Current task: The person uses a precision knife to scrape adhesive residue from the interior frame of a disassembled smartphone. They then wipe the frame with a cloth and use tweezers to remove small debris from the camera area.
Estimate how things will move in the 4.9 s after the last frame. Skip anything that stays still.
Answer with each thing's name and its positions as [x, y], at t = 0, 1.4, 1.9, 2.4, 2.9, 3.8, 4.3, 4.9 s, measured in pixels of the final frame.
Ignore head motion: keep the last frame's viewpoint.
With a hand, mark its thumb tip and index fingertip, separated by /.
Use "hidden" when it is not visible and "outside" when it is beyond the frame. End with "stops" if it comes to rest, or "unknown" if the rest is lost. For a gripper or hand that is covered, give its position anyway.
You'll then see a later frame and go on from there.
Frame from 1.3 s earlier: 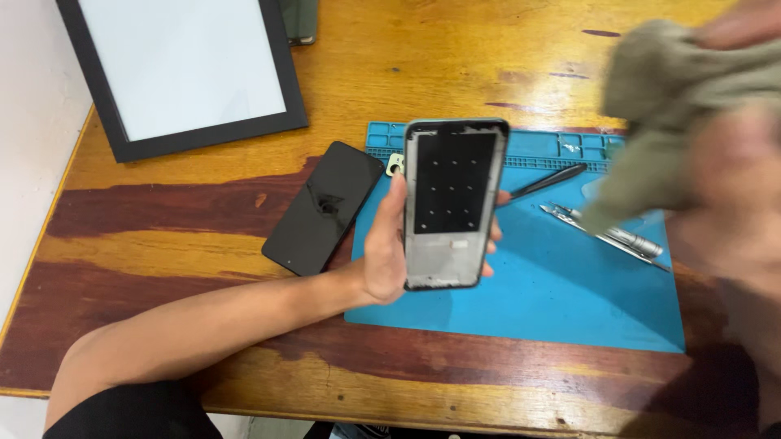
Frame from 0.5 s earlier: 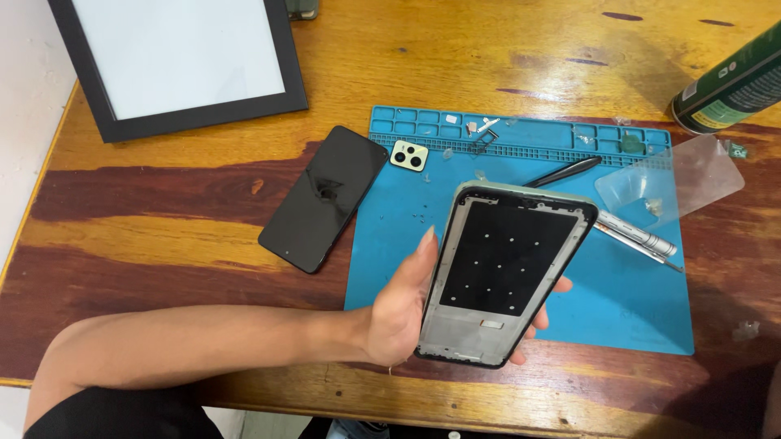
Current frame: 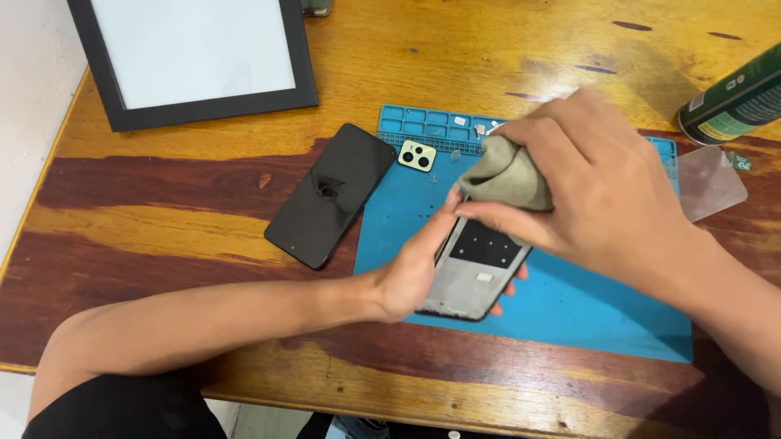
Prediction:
disassembled smartphone: [482, 254] [463, 228] [483, 225] [462, 177] [471, 204] [452, 192] [463, 198] [468, 194]
olive green cloth: [510, 174] [463, 172] [586, 69] [425, 230] [472, 170] [452, 167] [460, 257] [459, 276]
left hand: [447, 186]/[523, 238] [443, 178]/[499, 214] [448, 176]/[519, 224] [418, 161]/[463, 196] [438, 177]/[494, 201] [400, 163]/[444, 162] [424, 149]/[501, 161] [415, 146]/[509, 170]
right hand: [475, 211]/[510, 132] [431, 220]/[466, 128] [598, 62]/[557, 70] [404, 259]/[445, 200] [454, 177]/[519, 148] [440, 207]/[448, 174] [461, 298]/[438, 270] [444, 312]/[426, 281]

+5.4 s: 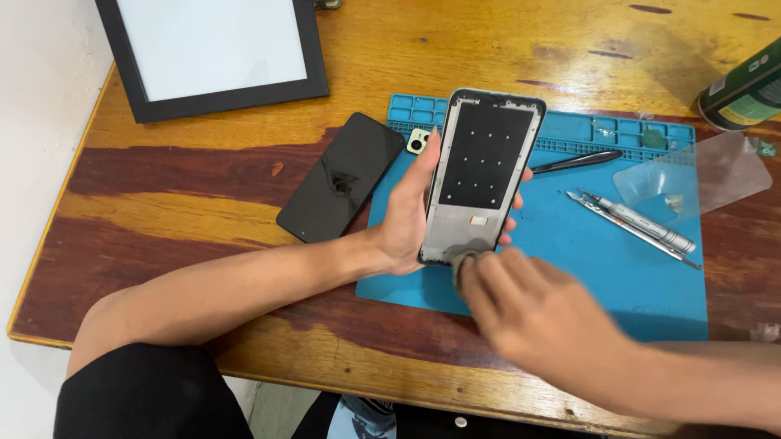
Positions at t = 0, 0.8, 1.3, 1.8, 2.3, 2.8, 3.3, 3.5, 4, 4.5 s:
disassembled smartphone: [477, 180] [482, 192] [487, 190] [489, 185] [487, 189] [463, 159] [461, 157] [470, 163] [481, 167] [470, 169]
olive green cloth: [466, 262] [455, 202] [478, 190] [454, 209] [538, 269] [556, 211] [559, 167] [536, 162] [548, 146] [512, 109]
left hand: [429, 128]/[522, 165] [443, 153]/[491, 171] [455, 146]/[509, 165] [447, 146]/[511, 165] [483, 169]/[481, 159] [478, 159]/[502, 137] [488, 164]/[500, 154] [491, 169]/[498, 173] [502, 181]/[511, 184] [495, 187]/[505, 183]
right hand: [500, 305]/[472, 259] [473, 256]/[458, 203] [490, 221]/[485, 179] [465, 263]/[450, 201] [491, 285]/[518, 247] [517, 224]/[525, 199] [550, 175]/[590, 130] [521, 174]/[554, 132] [531, 150]/[556, 126] [497, 116]/[511, 97]

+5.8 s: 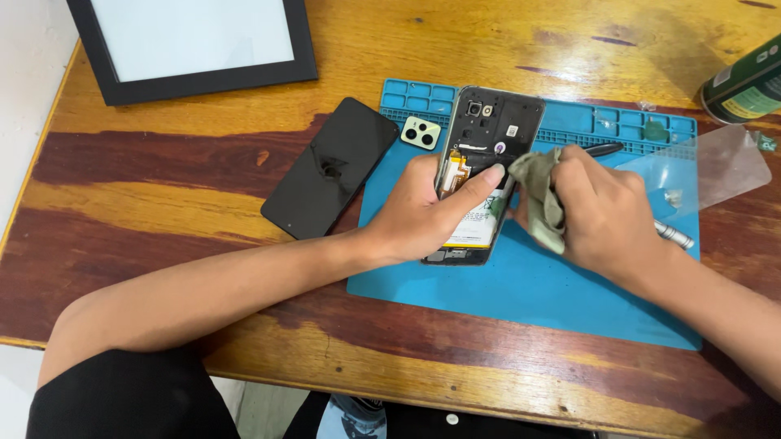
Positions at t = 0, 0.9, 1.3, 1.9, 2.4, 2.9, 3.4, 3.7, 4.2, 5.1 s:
disassembled smartphone: [480, 177] [479, 176] [479, 176] [479, 172] [480, 171] [479, 172] [457, 153] [439, 145] [461, 160] [447, 162]
olive green cloth: [541, 195] [494, 275] [523, 291] [599, 159] [567, 161] [538, 208] [508, 233] [493, 248] [456, 267] [499, 260]
left hand: [497, 176]/[503, 188] [506, 208]/[511, 184] [500, 200]/[506, 172] [500, 199]/[505, 172] [499, 202]/[498, 173] [497, 203]/[496, 167] [470, 173]/[483, 137] [423, 131]/[479, 111] [401, 114]/[504, 137] [383, 112]/[494, 141]
right hand: [516, 206]/[557, 178] [502, 284]/[513, 255] [519, 303]/[510, 270] [609, 148]/[576, 155] [543, 150]/[570, 132] [505, 215]/[527, 177] [500, 236]/[501, 210] [492, 237]/[480, 223] [471, 269]/[432, 253] [498, 244]/[491, 239]

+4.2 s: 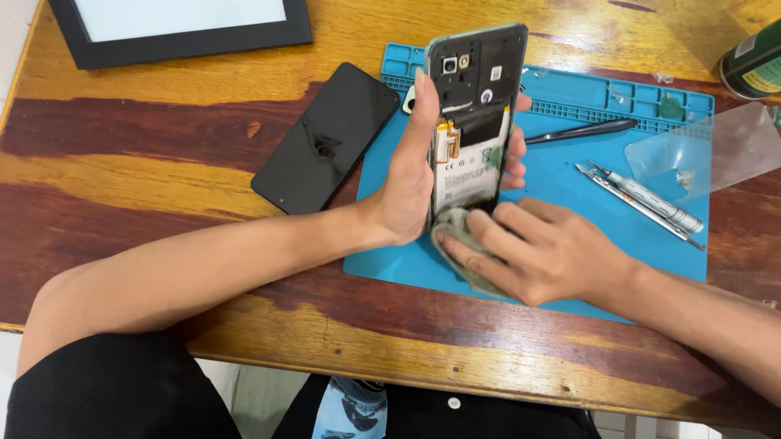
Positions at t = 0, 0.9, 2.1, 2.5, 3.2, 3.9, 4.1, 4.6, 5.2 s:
disassembled smartphone: [473, 132] [459, 133] [506, 170] [501, 167] [520, 177] [499, 174] [504, 174] [509, 176] [477, 148]
olive green cloth: [464, 248] [509, 240] [485, 256] [470, 281] [505, 247] [479, 251] [478, 265] [462, 288] [463, 265]
left hand: [410, 77]/[520, 106] [390, 75]/[511, 110] [453, 118]/[552, 132] [449, 105]/[550, 145] [480, 148]/[564, 161] [457, 128]/[544, 160] [459, 122]/[548, 153] [458, 124]/[553, 159] [419, 96]/[527, 138]
right hand: [479, 249]/[439, 232] [508, 224]/[502, 218] [494, 262]/[484, 241] [486, 275]/[461, 249] [498, 247]/[502, 217] [499, 268]/[477, 225] [497, 276]/[463, 231] [486, 301]/[449, 256] [475, 267]/[454, 252]

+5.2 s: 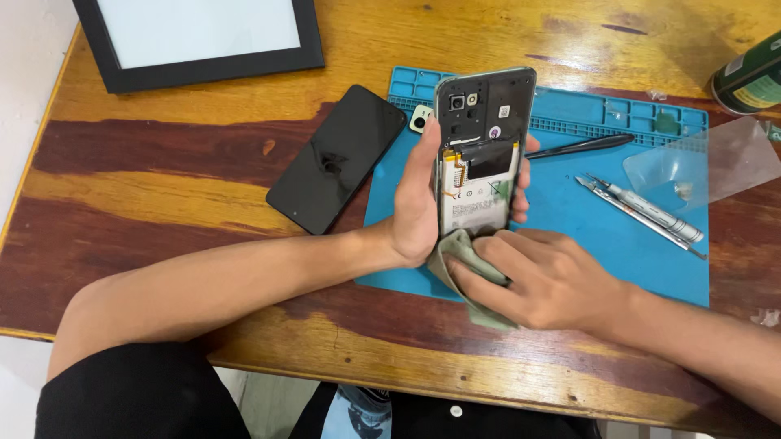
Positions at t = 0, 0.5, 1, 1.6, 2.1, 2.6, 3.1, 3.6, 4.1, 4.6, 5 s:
disassembled smartphone: [481, 162] [483, 159] [497, 179] [511, 206] [514, 204] [507, 202] [514, 211] [517, 228] [510, 213] [511, 212] [508, 219]
olive green cloth: [470, 274] [509, 256] [595, 188] [584, 160] [590, 185] [562, 242] [631, 189] [629, 190] [594, 168] [581, 228] [596, 197]
left hand: [426, 116]/[528, 153] [433, 106]/[532, 134] [439, 122]/[545, 159] [483, 159]/[548, 201] [482, 159]/[549, 193] [479, 155]/[550, 189] [481, 168]/[557, 192] [489, 195]/[553, 231] [488, 167]/[557, 206] [485, 165]/[548, 213] [489, 173]/[544, 228]
right hand: [481, 277]/[461, 261] [493, 274]/[513, 246] [563, 187]/[595, 165] [584, 166]/[590, 141] [598, 185]/[618, 197] [549, 249]/[592, 227] [599, 184]/[637, 163] [609, 199]/[626, 170] [592, 180]/[609, 174] [575, 232]/[605, 229] [614, 200]/[597, 161]

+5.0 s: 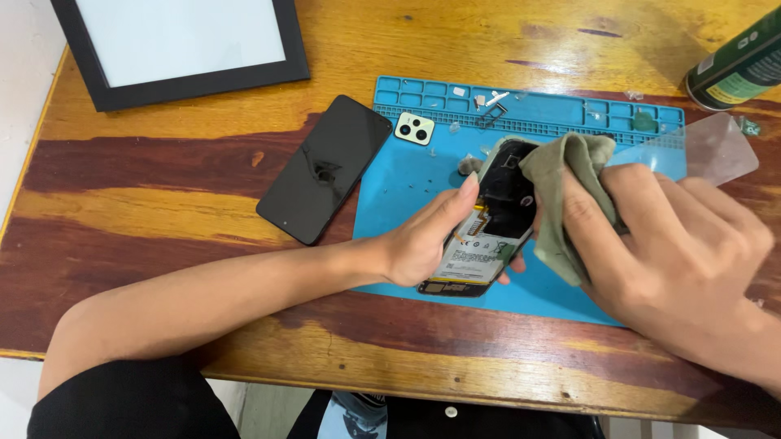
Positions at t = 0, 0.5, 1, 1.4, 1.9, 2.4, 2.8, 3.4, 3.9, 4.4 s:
disassembled smartphone: [488, 219] [491, 214] [485, 206] [492, 222] [501, 236] [498, 218] [492, 199] stops
olive green cloth: [566, 195] [609, 179] [581, 248] stops
metal tweezers: hidden hidden [610, 211] [614, 165] [618, 108] [653, 56] [634, 99] [618, 102] [609, 106] [609, 100]
left hand: [468, 176]/[525, 227] [465, 178]/[538, 203] [441, 131]/[527, 181] [454, 152]/[530, 209] [483, 194]/[531, 240] [484, 204]/[534, 210] [488, 228]/[530, 165] [497, 193]/[527, 170] [490, 179]/[522, 168] [494, 179]/[527, 173]
right hand: [585, 197]/[565, 161] [583, 202]/[570, 162] [576, 240]/[561, 168] [599, 207]/[621, 196] [605, 140]/[609, 112] [651, 51]/[628, 52] [646, 88]/[615, 97] [595, 112]/[582, 109] [588, 109]/[576, 108] [597, 102]/[579, 107]

